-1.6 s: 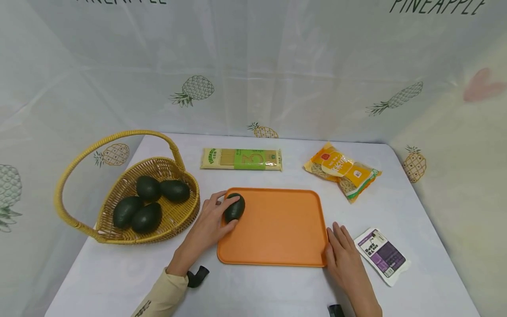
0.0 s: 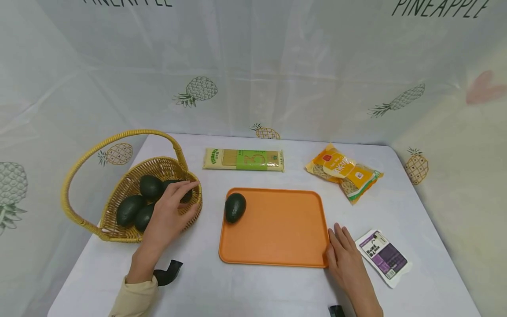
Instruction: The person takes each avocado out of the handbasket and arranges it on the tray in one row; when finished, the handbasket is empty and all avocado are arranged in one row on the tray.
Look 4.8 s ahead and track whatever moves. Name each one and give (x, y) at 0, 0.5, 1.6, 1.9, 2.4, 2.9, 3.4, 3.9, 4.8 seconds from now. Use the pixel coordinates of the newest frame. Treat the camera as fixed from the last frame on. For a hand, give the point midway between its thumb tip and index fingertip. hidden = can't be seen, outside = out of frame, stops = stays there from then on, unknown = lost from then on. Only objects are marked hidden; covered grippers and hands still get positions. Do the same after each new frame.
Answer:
dark green avocado: (145, 217) hidden (153, 217) (156, 217) (159, 215) (158, 213) (158, 209) (171, 202) (197, 201)
left hand: (195, 197) (180, 201) (154, 218) (154, 218) (161, 215) (161, 213) (160, 210) (170, 204) (197, 205)

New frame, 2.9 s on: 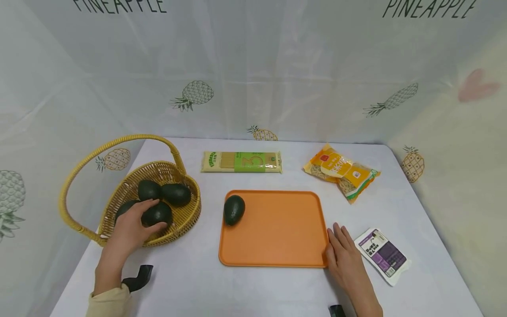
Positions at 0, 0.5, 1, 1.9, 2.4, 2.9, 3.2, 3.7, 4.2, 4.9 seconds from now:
dark green avocado: (157, 217) (156, 213) (169, 205) (196, 203) (210, 203) (225, 202) (232, 204) (242, 205) (249, 205) (254, 206)
left hand: (159, 217) (159, 214) (169, 208) (196, 208) (210, 208) (227, 208) (234, 210) (246, 211) (256, 213) (259, 214)

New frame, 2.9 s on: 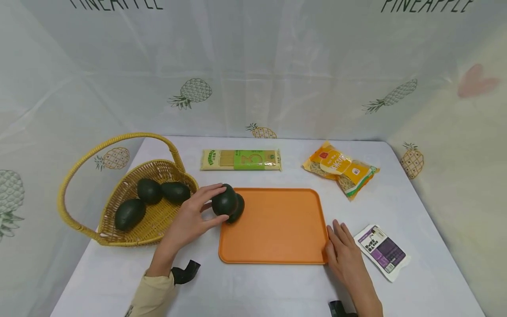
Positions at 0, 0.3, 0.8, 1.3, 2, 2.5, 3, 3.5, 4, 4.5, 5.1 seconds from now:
dark green avocado: (224, 200) (231, 202) (241, 202) (248, 203) (253, 204) (253, 208) stops
left hand: (226, 206) (233, 208) (245, 209) (255, 210) (258, 212) (262, 218) (261, 220) (264, 219) (264, 216) (254, 208) (232, 201)

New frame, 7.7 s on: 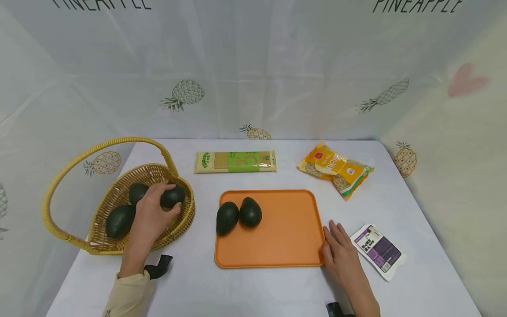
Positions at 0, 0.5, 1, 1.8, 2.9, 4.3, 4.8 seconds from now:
dark green avocado: (172, 196) (178, 190) (187, 189) (211, 192) (237, 196) (257, 201) (267, 203)
left hand: (174, 197) (180, 194) (189, 195) (215, 201) (242, 204) (264, 210) (273, 212)

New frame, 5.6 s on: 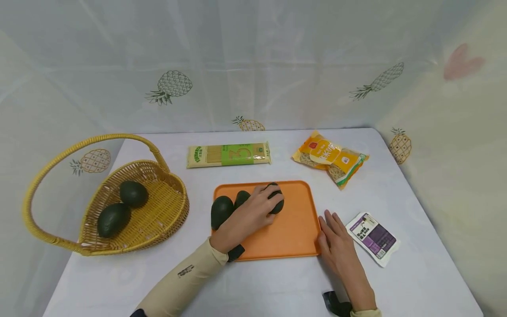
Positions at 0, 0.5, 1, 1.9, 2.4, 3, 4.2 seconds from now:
left hand: (281, 208) (284, 216) (279, 215) (278, 208) (259, 203) (225, 195) (145, 200)

